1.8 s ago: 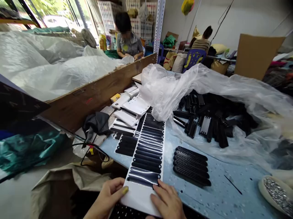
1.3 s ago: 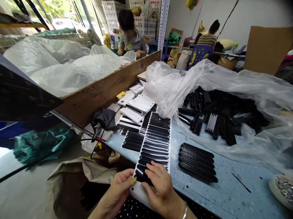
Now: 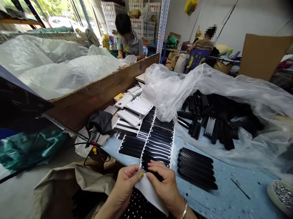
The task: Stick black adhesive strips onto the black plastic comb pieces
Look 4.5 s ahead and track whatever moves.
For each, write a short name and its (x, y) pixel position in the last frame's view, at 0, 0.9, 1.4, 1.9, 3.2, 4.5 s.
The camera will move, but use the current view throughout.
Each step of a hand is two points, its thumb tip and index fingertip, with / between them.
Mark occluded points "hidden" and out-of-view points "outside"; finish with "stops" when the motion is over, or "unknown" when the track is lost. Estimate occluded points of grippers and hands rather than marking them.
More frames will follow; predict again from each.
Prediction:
white sheet of black adhesive strips: (159, 146) (154, 144) (151, 143) stops
black adhesive strip: (155, 175) (213, 189) (207, 200) (203, 191) (192, 177) (190, 177)
black plastic comb piece: (197, 181) (197, 181) (197, 181) (197, 181) (192, 179) (190, 180)
right hand: (149, 170)/(146, 168) (208, 185)/(202, 177) (214, 202)/(206, 195) (212, 197)/(208, 190) (212, 188)/(206, 181) (206, 184)/(199, 178)

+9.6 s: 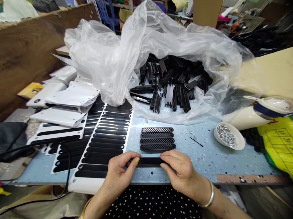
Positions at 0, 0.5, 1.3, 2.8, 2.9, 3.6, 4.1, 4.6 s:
black adhesive strip: (152, 161) (151, 160) (152, 160) (159, 158) stops
black plastic comb piece: (152, 163) (151, 162) (152, 162) (159, 159) stops
thin black pick tool: (196, 141) (196, 141) (196, 141) (197, 140) (197, 139) (186, 161) (184, 160) (200, 144)
left hand: (138, 158)/(142, 159) (141, 156)/(142, 161) (141, 157)/(142, 159) (169, 163)/(175, 158) (170, 162)/(175, 157) (171, 162)/(174, 160) stops
right hand: (165, 162)/(158, 161) (165, 162)/(158, 161) (164, 164)/(158, 158) (199, 141)/(195, 141) (199, 139)/(195, 142) (188, 162)/(183, 167) (184, 160)/(180, 166) (201, 147)/(193, 143)

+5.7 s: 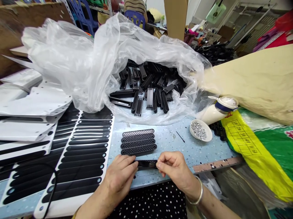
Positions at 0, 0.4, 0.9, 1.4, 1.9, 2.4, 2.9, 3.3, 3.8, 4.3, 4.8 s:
white sheet of black adhesive strips: (84, 158) (84, 158) (84, 158) (84, 158) (84, 158) (84, 158) (84, 158) (84, 158) (81, 165) (83, 165) (83, 160)
black adhesive strip: (70, 192) (70, 192) (70, 192) (70, 192) (70, 192) (70, 192) (70, 192) (70, 192) outside outside outside
left hand: (134, 167)/(141, 164) (134, 167)/(141, 164) (135, 167)/(142, 164) (135, 168)/(142, 164) (135, 168)/(142, 165) (134, 167)/(141, 165) (135, 169)/(142, 168) (57, 218)/outside outside outside outside/(65, 216)
right hand: (157, 164)/(159, 169) (158, 162)/(160, 168) (159, 161)/(161, 170) (160, 159)/(162, 168) (158, 159)/(156, 167) (157, 163)/(155, 164) (152, 158)/(153, 164) (147, 182)/(143, 181) outside/(75, 218) outside/(60, 216) (75, 210)/(61, 216)

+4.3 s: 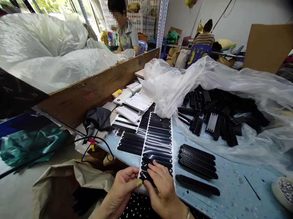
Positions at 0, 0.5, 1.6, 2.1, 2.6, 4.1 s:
white sheet of black adhesive strips: (158, 148) (157, 145) (160, 142) stops
black adhesive strip: (197, 184) (197, 184) (197, 184) (191, 178) (192, 179) (193, 181)
black adhesive strip: (149, 179) (151, 179) (201, 180) (229, 176) (219, 175) (197, 162)
black plastic comb piece: (197, 186) (197, 186) (197, 186) (191, 179) (192, 181) (193, 182)
black plastic comb piece: (198, 171) (198, 171) (198, 171) (198, 171) (198, 171) (194, 166)
left hand: (145, 180)/(146, 174) (148, 173)/(147, 173) (196, 178)/(189, 183) (186, 171)/(185, 162) (184, 165)/(184, 162) (182, 157)/(186, 157)
right hand: (150, 180)/(146, 171) (153, 174)/(146, 171) (207, 190)/(201, 180) (234, 185)/(231, 182) (228, 183)/(224, 178) (209, 169)/(204, 165)

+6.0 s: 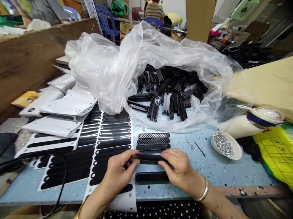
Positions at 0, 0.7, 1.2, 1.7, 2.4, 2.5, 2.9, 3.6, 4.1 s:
black adhesive strip: (152, 158) (152, 157) (152, 156) (156, 157) (148, 161) (148, 161) (147, 162) (146, 165) (153, 166)
black plastic comb piece: (152, 160) (152, 159) (153, 159) (156, 158) (148, 163) (147, 163) (147, 164) (146, 167) (153, 168)
left hand: (136, 159)/(140, 153) (137, 159)/(142, 158) (138, 159)/(142, 157) (138, 159)/(139, 153) (137, 165)/(140, 166) (136, 166)/(140, 167) (136, 165)/(140, 167) (135, 167)/(140, 167) (107, 190)/(105, 187)
right hand: (162, 159)/(158, 160) (161, 159)/(158, 157) (164, 157)/(158, 155) (181, 154)/(175, 154) (149, 161)/(141, 163) (148, 163)/(141, 164) (144, 164)/(140, 165) (142, 160)/(141, 168) outside/(114, 215)

